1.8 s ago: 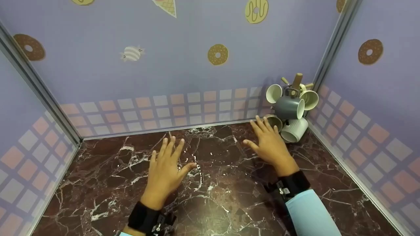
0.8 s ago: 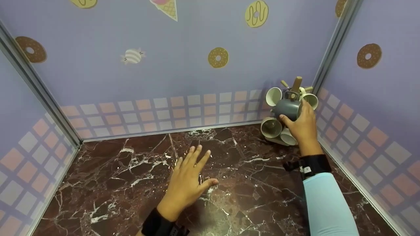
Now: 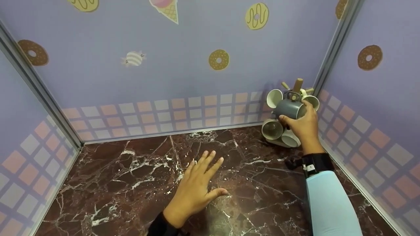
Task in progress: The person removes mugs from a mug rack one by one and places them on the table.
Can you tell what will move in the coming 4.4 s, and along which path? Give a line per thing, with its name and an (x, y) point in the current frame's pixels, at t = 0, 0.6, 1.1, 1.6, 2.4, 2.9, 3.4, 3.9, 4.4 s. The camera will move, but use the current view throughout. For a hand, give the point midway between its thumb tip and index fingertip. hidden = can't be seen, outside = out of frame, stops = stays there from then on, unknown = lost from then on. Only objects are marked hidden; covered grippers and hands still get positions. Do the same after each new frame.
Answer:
dark gray mug: (289, 109) (281, 112) (241, 124) (216, 140) (199, 165) (200, 170) (200, 168) (186, 152) (146, 145)
left hand: (223, 171) (218, 166) (208, 159) (188, 149) (183, 150) (187, 164) (187, 162) (172, 152) (134, 147)
right hand: (289, 105) (280, 108) (240, 122) (215, 139) (198, 164) (197, 167) (197, 165) (201, 155) (195, 163)

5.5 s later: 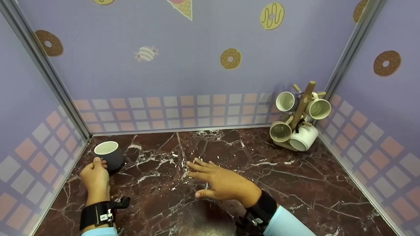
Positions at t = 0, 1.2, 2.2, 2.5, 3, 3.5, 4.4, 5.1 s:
left hand: (101, 156) (93, 153) (183, 138) (206, 149) (224, 162) (230, 170) stops
right hand: (187, 181) (186, 183) (218, 146) (236, 132) (274, 103) (299, 85) (306, 87) (307, 86)

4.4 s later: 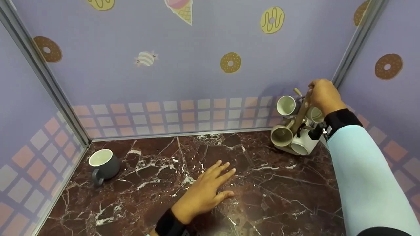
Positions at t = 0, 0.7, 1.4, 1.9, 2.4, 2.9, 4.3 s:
ribbed cream mug: (315, 115) (315, 115) (315, 115) (315, 115) (315, 115) (315, 115) (303, 120)
left hand: (233, 179) (231, 177) (232, 178) (232, 178) (231, 178) (232, 178) (250, 194)
right hand: (307, 91) (308, 90) (304, 91) (304, 90) (303, 90) (309, 95) (296, 118)

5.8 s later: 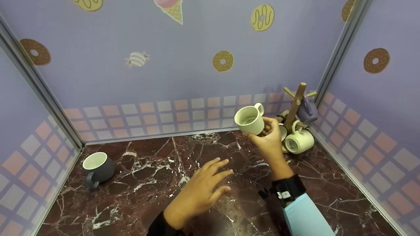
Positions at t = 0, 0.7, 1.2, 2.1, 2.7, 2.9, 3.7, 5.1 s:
ribbed cream mug: (249, 119) (215, 146) (204, 163) (206, 164) (207, 162) (206, 161) (158, 149) (127, 166)
left hand: (229, 176) (192, 152) (187, 146) (188, 162) (189, 163) (189, 162) (146, 152) (117, 171)
right hand: (250, 124) (217, 148) (209, 161) (210, 153) (208, 149) (208, 149) (205, 158) (187, 190)

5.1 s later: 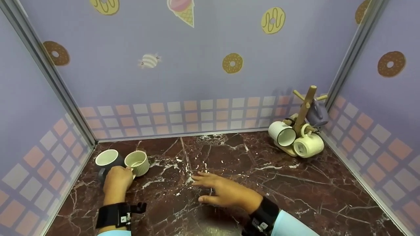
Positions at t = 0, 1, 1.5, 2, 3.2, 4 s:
left hand: (127, 168) (130, 170) (135, 155) (179, 145) (224, 163) (241, 177)
right hand: (194, 189) (193, 193) (193, 194) (202, 181) (253, 140) (297, 96)

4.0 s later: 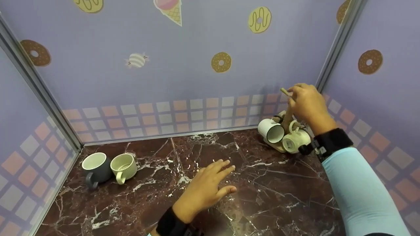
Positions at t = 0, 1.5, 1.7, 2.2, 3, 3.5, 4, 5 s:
purple mug: (304, 110) (304, 110) (304, 110) (304, 110) (304, 110) (304, 110) (289, 113) (286, 114)
wooden mug rack: (288, 116) (287, 113) (287, 112) (287, 109) (287, 108) stops
left hand: (233, 174) (241, 182) (241, 181) (241, 180) (238, 179) (243, 181) (251, 189) (253, 191)
right hand: (284, 94) (290, 87) (290, 87) (287, 90) (286, 87) (292, 92) (302, 102) (290, 110)

